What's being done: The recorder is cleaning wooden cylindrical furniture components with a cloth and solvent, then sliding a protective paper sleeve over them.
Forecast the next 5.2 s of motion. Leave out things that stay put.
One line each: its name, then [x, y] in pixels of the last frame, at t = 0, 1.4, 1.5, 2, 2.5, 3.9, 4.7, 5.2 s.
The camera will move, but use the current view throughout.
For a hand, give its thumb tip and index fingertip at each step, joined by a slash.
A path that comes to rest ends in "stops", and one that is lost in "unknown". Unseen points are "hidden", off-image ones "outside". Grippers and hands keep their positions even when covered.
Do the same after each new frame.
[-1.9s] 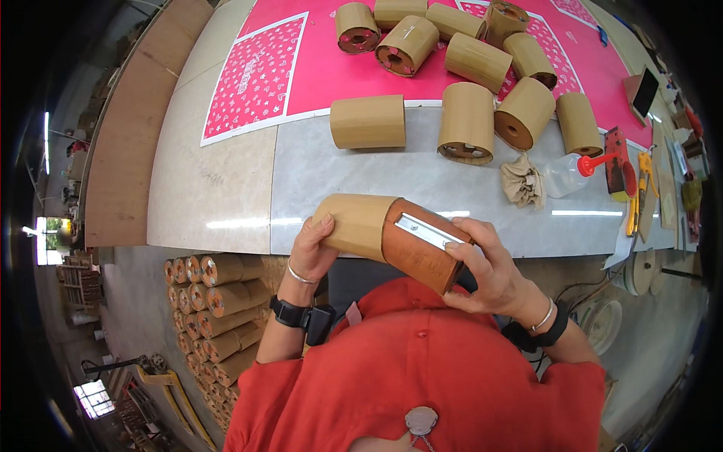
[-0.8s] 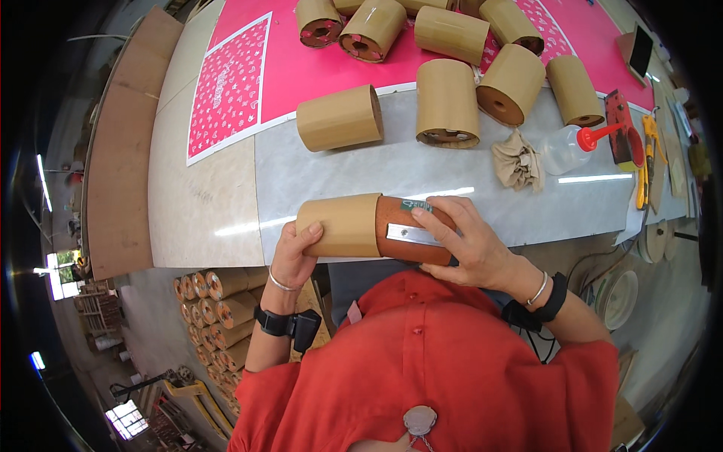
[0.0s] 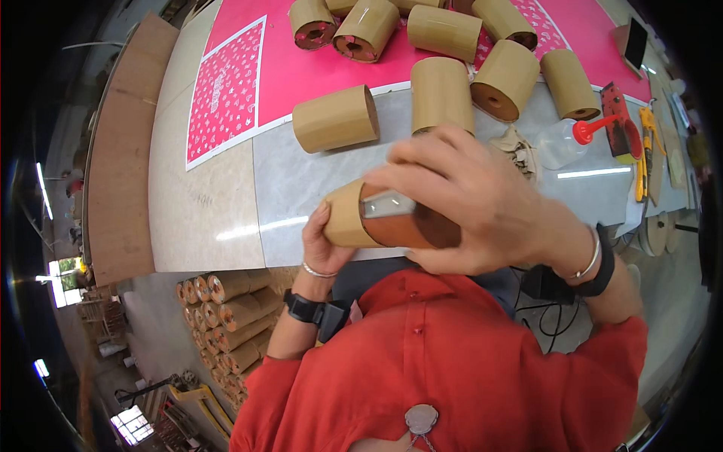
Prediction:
wooden cylinder with metal brackets: [404, 221] [305, 203] [309, 207] [317, 202] [321, 208] [414, 181] [423, 216] [437, 218]
brown paper sleeve: [345, 215] [358, 204] [365, 210] [365, 198] [368, 204] [382, 198] [340, 219] [356, 228]
left hand: [323, 210]/[348, 192] [341, 235]/[261, 167] [350, 236]/[266, 170] [357, 234]/[276, 169] [352, 236]/[281, 179] [412, 229]/[357, 166] [298, 227]/[322, 199] [302, 228]/[339, 210]
right hand: [422, 243]/[390, 180] [369, 193]/[379, 188] [367, 190]/[380, 186] [374, 183]/[386, 186] [373, 185]/[383, 187] [411, 181]/[422, 112] [430, 268]/[432, 164] [433, 262]/[453, 159]

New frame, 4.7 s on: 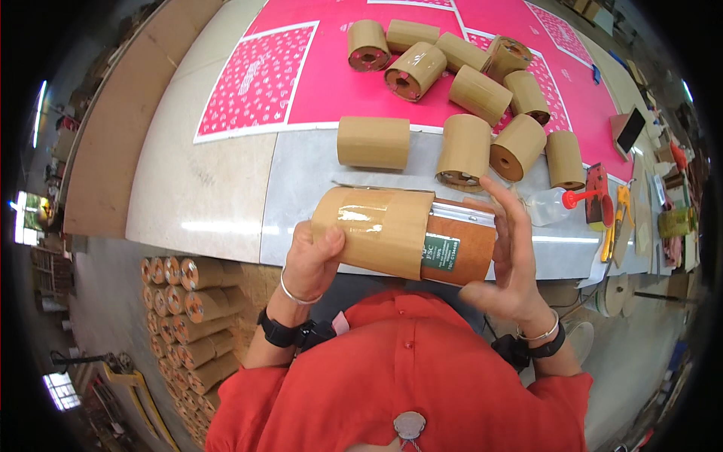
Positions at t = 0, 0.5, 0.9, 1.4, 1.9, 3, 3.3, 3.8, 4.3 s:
wooden cylinder with metal brackets: [454, 241] [461, 246] [458, 269] [457, 281] [446, 273] [410, 247] [406, 253] [430, 237] [267, 318]
brown paper sleeve: [374, 231] [387, 241] [377, 259] [375, 272] [384, 260] [402, 276] [406, 281] [414, 250] [269, 319]
left hand: [334, 228]/[358, 209] [343, 229]/[371, 223] [354, 247]/[372, 237] [349, 283]/[362, 244] [375, 251]/[391, 235] [413, 228]/[402, 202] [411, 237]/[398, 215] [421, 292]/[390, 216] [268, 324]/[271, 313]
right hand: [447, 286]/[478, 201] [451, 281]/[479, 202] [445, 315]/[476, 230] [445, 325]/[475, 241] [440, 315]/[466, 234] [424, 227]/[413, 217] [419, 234]/[413, 228] [445, 213]/[434, 215] [414, 223]/[406, 224]

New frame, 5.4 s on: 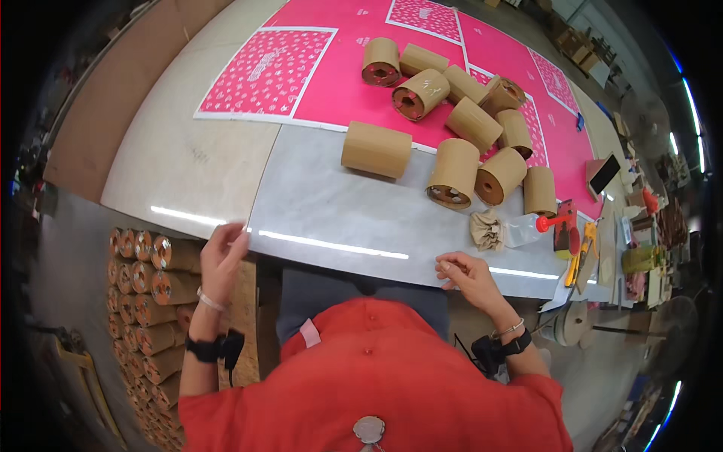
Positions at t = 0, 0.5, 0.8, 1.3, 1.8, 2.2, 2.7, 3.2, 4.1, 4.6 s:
wooden cylinder with metal brackets: hidden hidden [363, 139] [392, 198] [403, 209] [410, 201] [419, 210] [419, 203] [397, 217] [399, 217]
brown paper sleeve: [376, 149] [374, 144] [394, 154] [397, 202] [410, 203] [417, 194] [425, 202] [450, 112] [435, 111] [421, 131]
left hand: [244, 235]/[243, 225] [339, 144]/[329, 147] [359, 169]/[356, 166] [366, 185]/[349, 187] [378, 189]/[359, 194] [378, 190]/[361, 195] [390, 193]/[367, 201] [393, 167]/[375, 148] [395, 261]/[381, 195] [397, 257]/[380, 193]
right hand: [445, 262]/[438, 259] [453, 281]/[449, 276] [447, 273]/[443, 268] [421, 198]/[426, 211] [432, 206]/[442, 213] [445, 208]/[456, 218] [453, 211]/[466, 219] [481, 121]/[487, 135] [464, 107]/[470, 112] [474, 137]/[480, 147]

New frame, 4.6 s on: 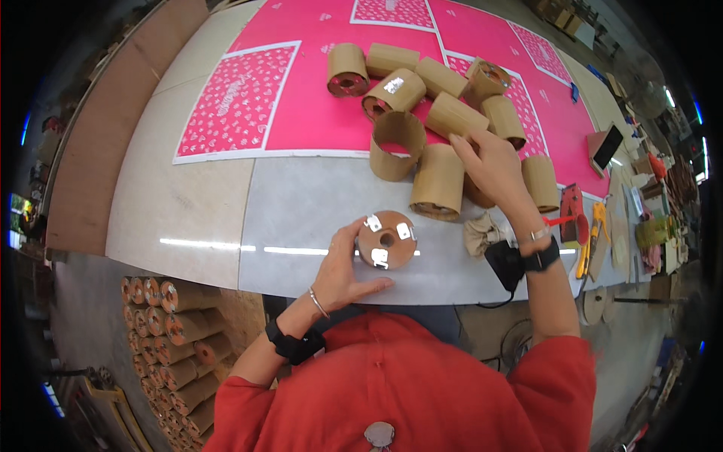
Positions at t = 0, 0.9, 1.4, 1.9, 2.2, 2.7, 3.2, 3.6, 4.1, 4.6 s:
wooden cylinder with metal brackets: [386, 240] [388, 233] [393, 234] [398, 233] [399, 235] [401, 237] [399, 238] [394, 237] [393, 239] [386, 238]
crumpled beige cloth: [481, 234] [472, 244] [385, 252] [367, 252] [402, 259] [399, 260] [418, 282] [375, 236] [419, 279] [439, 272]
left hand: [387, 283]/[361, 219] [399, 268]/[370, 209] [400, 267]/[372, 213] [400, 264]/[379, 216] [402, 263]/[380, 215] [404, 265]/[377, 213] [405, 268]/[379, 214] [402, 266]/[376, 216] [399, 267]/[375, 215] [392, 269]/[406, 222]
right hand: [454, 142]/[464, 150] [467, 243]/[477, 222] [393, 251]/[394, 239] [383, 264]/[375, 250] [415, 271]/[403, 254] [408, 267]/[400, 251] [426, 270]/[428, 259] [393, 245]/[383, 225] [430, 282]/[430, 268] [445, 277]/[455, 258]

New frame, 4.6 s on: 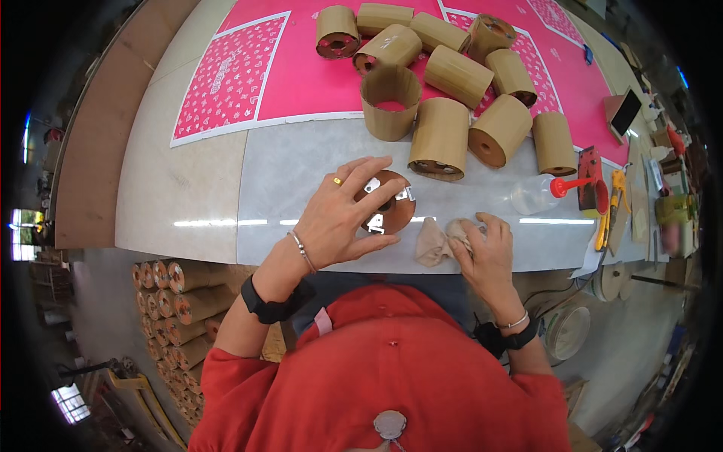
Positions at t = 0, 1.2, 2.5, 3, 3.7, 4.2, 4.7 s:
crumpled beige cloth: [445, 240] [455, 230] [412, 211] [428, 221] stops
left hand: [391, 236]/[404, 184] [395, 242]/[371, 180] [403, 237]/[368, 173] [374, 220]/[374, 168] [369, 223]/[377, 180] [363, 221]/[373, 184] [371, 221]/[372, 175]
right hand: [454, 245]/[465, 225] [463, 240]/[463, 216] [434, 221]/[418, 202] [435, 223]/[434, 205] stops

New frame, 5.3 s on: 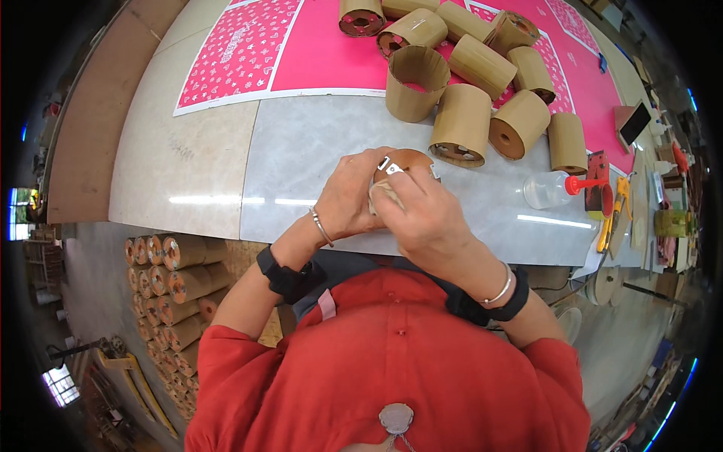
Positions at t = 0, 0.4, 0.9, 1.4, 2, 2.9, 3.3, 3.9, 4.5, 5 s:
wooden cylinder with metal brackets: [404, 181] [408, 182] [402, 188] [409, 204] [426, 208] [433, 208] [431, 210] [424, 204] stops
crumpled beige cloth: [385, 197] [498, 226] [496, 222] [427, 169] [448, 178] [459, 183] [441, 179] [431, 186] [447, 185] [449, 180]
left hand: [398, 219]/[391, 152] [413, 219]/[410, 138] [395, 221]/[367, 165] [411, 233]/[393, 187] [421, 244]/[395, 187] [422, 247]/[406, 186] [420, 235]/[414, 188] [416, 235]/[402, 179] [424, 240]/[403, 182] [418, 236]/[401, 177]
right hand: [396, 215]/[390, 202] [499, 214]/[496, 200] [489, 231]/[495, 215] [412, 194]/[414, 176] [447, 171]/[454, 176] [459, 174]/[466, 176] [430, 187]/[436, 184] [426, 186]/[437, 188] [443, 172]/[454, 178] [446, 170]/[455, 173]

